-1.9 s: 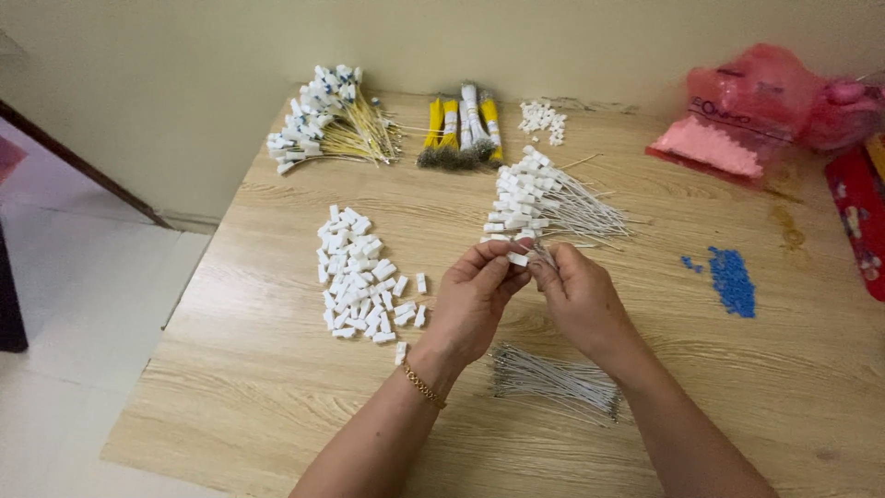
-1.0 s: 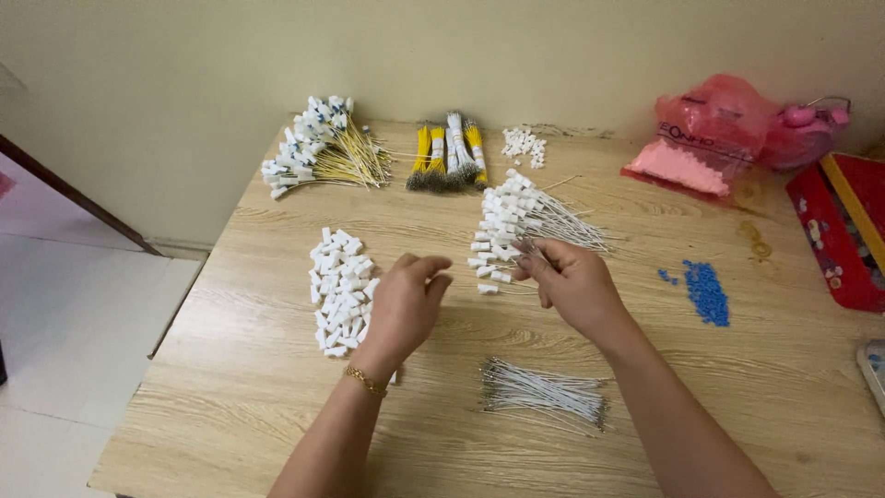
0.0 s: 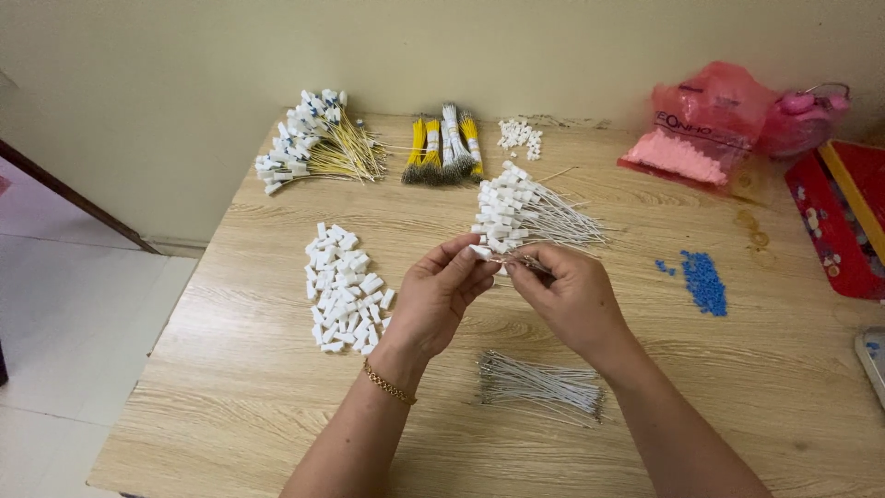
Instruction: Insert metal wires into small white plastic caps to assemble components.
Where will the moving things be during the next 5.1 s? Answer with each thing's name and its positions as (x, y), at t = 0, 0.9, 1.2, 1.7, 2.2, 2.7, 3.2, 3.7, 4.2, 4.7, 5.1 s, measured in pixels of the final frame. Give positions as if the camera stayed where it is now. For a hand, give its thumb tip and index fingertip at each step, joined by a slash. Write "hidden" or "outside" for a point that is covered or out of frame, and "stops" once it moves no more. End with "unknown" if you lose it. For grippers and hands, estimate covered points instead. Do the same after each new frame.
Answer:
bunch of white metal-tipped wires: (530, 264) (526, 264) (522, 267) (521, 267) (520, 254) (534, 264) (530, 303) (562, 326) (538, 293) (513, 284) (527, 268)
small white plastic cap: (481, 252) (488, 261) (493, 263) (492, 267) (502, 278) (502, 278) (502, 278) (502, 278) hidden hidden hidden
small white plastic cap: hidden hidden hidden hidden hidden hidden hidden (506, 302) (502, 289) (485, 282) hidden
left hand: (468, 251)/(475, 237) (472, 253)/(474, 251) (475, 257)/(476, 261) (476, 260)/(477, 264) (422, 290)/(409, 270) (402, 307)/(395, 295) (443, 330)/(440, 319) (498, 305)/(502, 292) (489, 285)/(494, 277) (474, 281)/(474, 272) (394, 318)/(387, 304)
right hand: (512, 273)/(506, 266) (512, 266)/(510, 272) (509, 270)/(505, 275) (506, 269)/(508, 280) (524, 263)/(514, 259) (527, 269)/(525, 268) (515, 311)/(510, 311) (539, 326)/(531, 319) (523, 300)/(516, 298) (498, 288)/(498, 294) (526, 276)/(521, 261)

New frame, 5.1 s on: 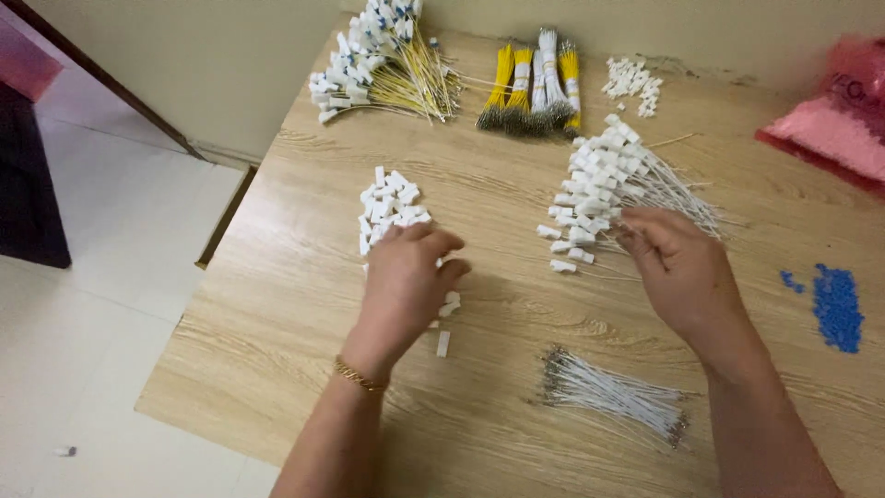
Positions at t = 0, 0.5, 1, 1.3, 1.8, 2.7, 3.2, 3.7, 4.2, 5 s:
bunch of white metal-tipped wires: (626, 231) (657, 313) (690, 350) (700, 333) (666, 300) (636, 273) (628, 279) (607, 250) (638, 244) (650, 269)
small white plastic cap: hidden hidden hidden hidden (603, 272) (578, 256) (582, 262) (569, 250) hidden hidden
left hand: (465, 264)/(459, 248) (464, 256)/(456, 255) (477, 256)/(476, 252) (524, 268)/(523, 256) (603, 285)/(602, 268) (565, 253)/(566, 246) (569, 252)/(568, 248) (464, 264)/(461, 250) (449, 278)/(446, 272) (592, 251)/(595, 244)
right hand: (624, 240)/(620, 221) (640, 319)/(638, 316) (669, 358)/(660, 344) (680, 334)/(670, 328) (671, 308)/(651, 303) (616, 282)/(611, 272) (609, 280)/(605, 278) (609, 260)/(606, 264) (638, 243)/(627, 241) (620, 274)/(617, 270)

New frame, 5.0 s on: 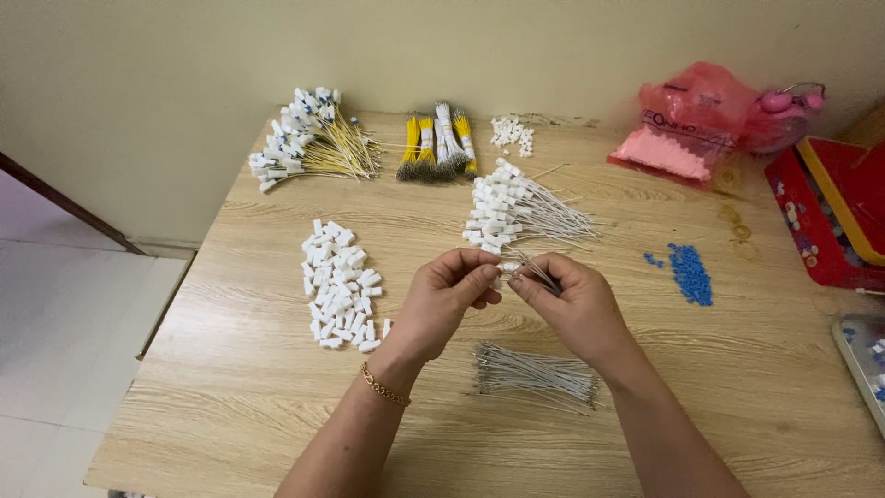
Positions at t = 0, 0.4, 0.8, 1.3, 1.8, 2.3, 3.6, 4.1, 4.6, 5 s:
bunch of white metal-tipped wires: (541, 275) (540, 273) (528, 277) (519, 282) (503, 270) (519, 273) (521, 267) (527, 276) (520, 271) (516, 273)
small white plastic cap: hidden hidden hidden hidden hidden (412, 292) (487, 277) (482, 273) stops
left hand: (494, 269)/(497, 263) (482, 258)/(487, 263) (470, 254)/(471, 266) (471, 263)/(468, 276) (391, 314)/(386, 304) (414, 300)/(423, 284) (475, 266)/(482, 270) (467, 264)/(463, 257) stops
right hand: (519, 284)/(518, 281) (520, 279)/(517, 280) (507, 287)/(510, 285) (499, 287)/(503, 288) (508, 280)/(496, 275) (505, 281)/(504, 276) (509, 274)/(509, 271) (511, 285)/(506, 282) (505, 280)/(499, 285) (505, 280)/(500, 283)

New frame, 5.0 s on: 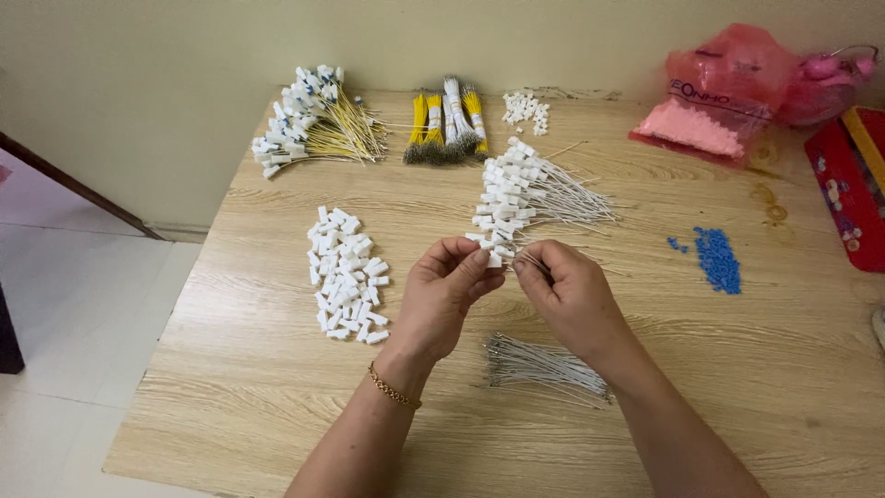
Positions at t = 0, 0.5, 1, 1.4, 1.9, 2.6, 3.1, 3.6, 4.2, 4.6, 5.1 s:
bunch of white metal-tipped wires: (534, 261) (529, 257) (523, 260) (510, 256) (527, 246) (535, 271) (537, 274) (540, 277) (522, 276) (528, 243) (530, 255)
small white plastic cap: hidden hidden hidden hidden hidden (501, 265) (495, 265) (501, 265) (499, 274) (519, 256) hidden
left hand: (481, 252)/(474, 250) (479, 251)/(471, 248) (482, 253)/(476, 250) (477, 257)/(470, 251) (404, 370)/(386, 346) (488, 261)/(490, 251) (474, 253)/(487, 250) (483, 257)/(491, 258) (487, 265)/(488, 266) (391, 287)/(382, 275) (386, 275)/(383, 273)
right hand: (521, 269)/(516, 271) (523, 268)/(519, 272) (520, 273)/(515, 274) (513, 268)/(516, 274) (527, 252)/(517, 231) (526, 280)/(520, 279) (523, 283)/(523, 278) (520, 283)/(518, 274) (516, 284)/(516, 285) (532, 248)/(525, 248) (534, 269)/(534, 258)

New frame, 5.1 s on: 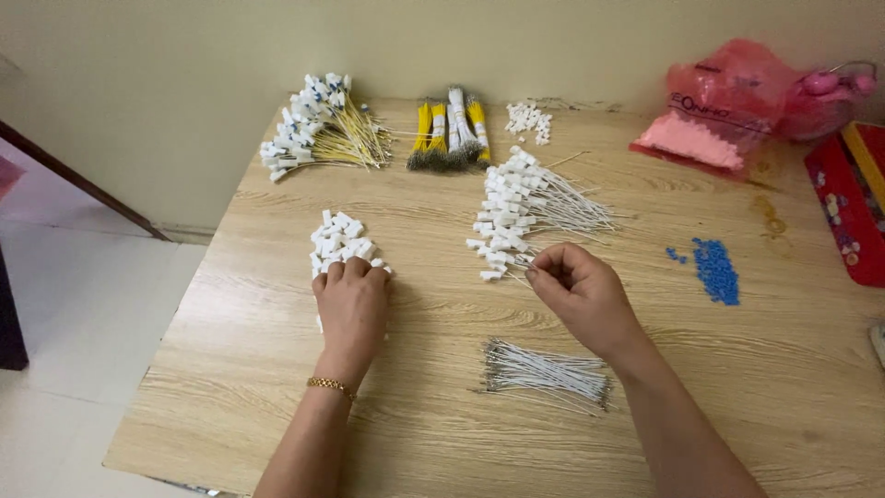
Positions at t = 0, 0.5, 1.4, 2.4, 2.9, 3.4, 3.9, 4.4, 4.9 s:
bunch of white metal-tipped wires: (530, 266) (536, 290) (535, 285) (530, 290) (531, 289) (529, 288) (508, 274) (531, 258) (533, 269)
left hand: (387, 283)/(385, 282) (492, 278)/(494, 262) (481, 283)/(499, 264) (496, 292)/(494, 272) (488, 288)/(490, 272) (494, 289)/(494, 275) (479, 293)/(474, 266) (406, 272)/(403, 265) (497, 261)/(512, 253)
right hand: (533, 280)/(533, 270) (516, 297)/(518, 289) (526, 288)/(520, 286) (519, 298)/(519, 292) (523, 297)/(520, 293) (520, 293)/(517, 295) (509, 282)/(505, 285) (536, 262)/(529, 240) (534, 278)/(532, 272)

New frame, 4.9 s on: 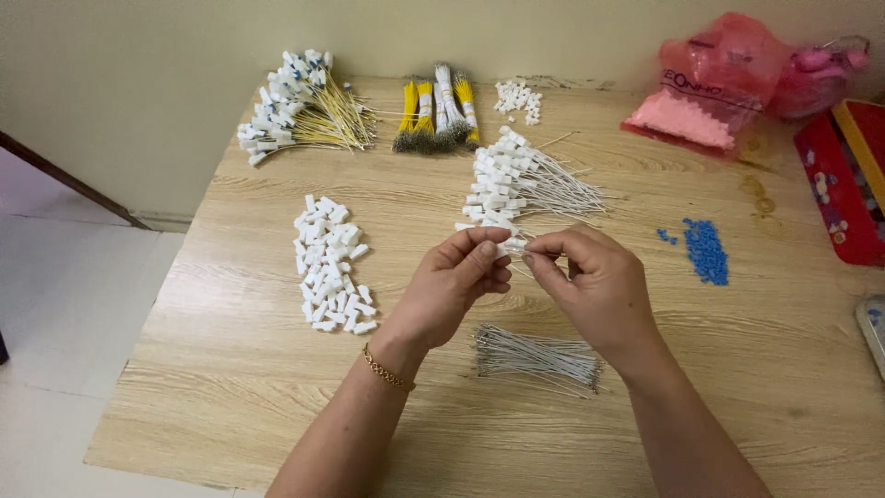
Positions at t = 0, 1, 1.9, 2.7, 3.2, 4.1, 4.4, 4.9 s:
bunch of white metal-tipped wires: hidden hidden hidden (533, 283) (559, 246) (552, 251) (546, 250) (537, 248)
small white plastic cap: (502, 249) (494, 254) (489, 272) (489, 272) (489, 272) hidden hidden hidden
small white plastic cap: hidden hidden hidden hidden hidden (510, 270) (492, 244) (496, 250)
left hand: (489, 243)/(504, 234) (479, 242)/(488, 245) (428, 260)/(423, 243) (388, 322)/(366, 293) (397, 290)/(407, 274) (498, 247)/(501, 248) (474, 230)/(482, 230) (482, 238)/(485, 241)
right hand: (527, 259)/(525, 254) (531, 258)/(518, 257) (524, 292)/(525, 284) (546, 298)/(537, 291) (553, 267)/(552, 267) (531, 264)/(533, 268) (527, 267)/(530, 275) (527, 262)/(522, 267)

